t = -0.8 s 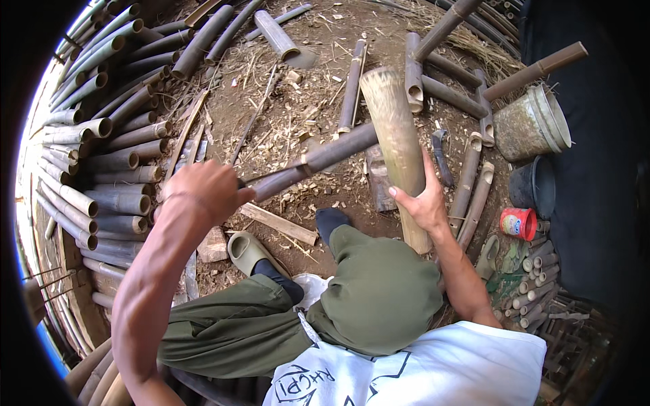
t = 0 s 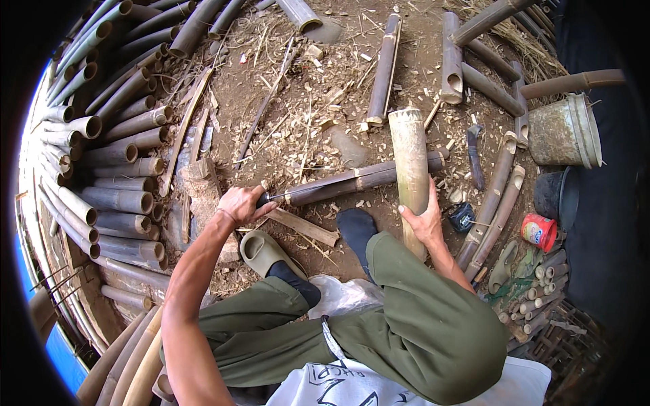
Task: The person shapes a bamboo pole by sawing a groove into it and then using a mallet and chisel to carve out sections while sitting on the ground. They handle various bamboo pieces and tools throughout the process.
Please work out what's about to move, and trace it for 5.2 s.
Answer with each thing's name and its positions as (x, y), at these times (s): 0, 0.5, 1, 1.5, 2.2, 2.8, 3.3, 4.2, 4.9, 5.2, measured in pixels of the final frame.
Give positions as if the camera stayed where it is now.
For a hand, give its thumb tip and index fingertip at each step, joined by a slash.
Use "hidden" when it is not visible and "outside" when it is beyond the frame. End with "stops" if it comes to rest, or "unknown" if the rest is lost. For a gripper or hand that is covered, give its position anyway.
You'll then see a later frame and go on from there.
thick pale bamboo mallet: (411, 178) (387, 166) (379, 165) (389, 166) (377, 172) (479, 221) (463, 248) (456, 242) (448, 219) (488, 209)
black-handled machete: (303, 190) (303, 187) (318, 175) (302, 188) (297, 192) (369, 148) (360, 159) (362, 183) stops
left hand: (274, 205)/(257, 199) (276, 204)/(263, 195) (303, 182)/(275, 180) (280, 198)/(261, 193) (272, 207)/(258, 196) (351, 188)/(336, 169) (346, 188)/(334, 173) (344, 203)/(307, 198) stops
right hand: (401, 207)/(428, 174) (388, 211)/(414, 171) (386, 209)/(410, 167) (389, 207)/(416, 169) (383, 217)/(407, 176) (456, 254)/(479, 229) (443, 274)/(467, 253) (438, 271)/(462, 245) (430, 250)/(464, 219) (454, 237)/(490, 221)

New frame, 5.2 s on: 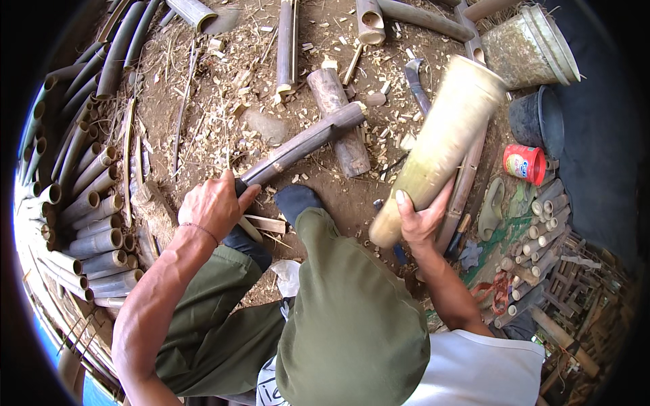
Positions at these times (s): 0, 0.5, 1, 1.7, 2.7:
thick pale bamboo mallet: (439, 150) (364, 166) (374, 154) hidden (86, 86)
black-handled machete: (272, 162) (277, 159) (286, 157) (156, 162) (188, 173)
left hand: (255, 188)/(226, 192) (262, 180)/(229, 187) (275, 186)/(240, 193) (180, 203)/(182, 219) (205, 205)/(205, 221)
right hand: (399, 194)/(447, 164) (369, 205)/(397, 159) (369, 202)/(404, 155) unknown

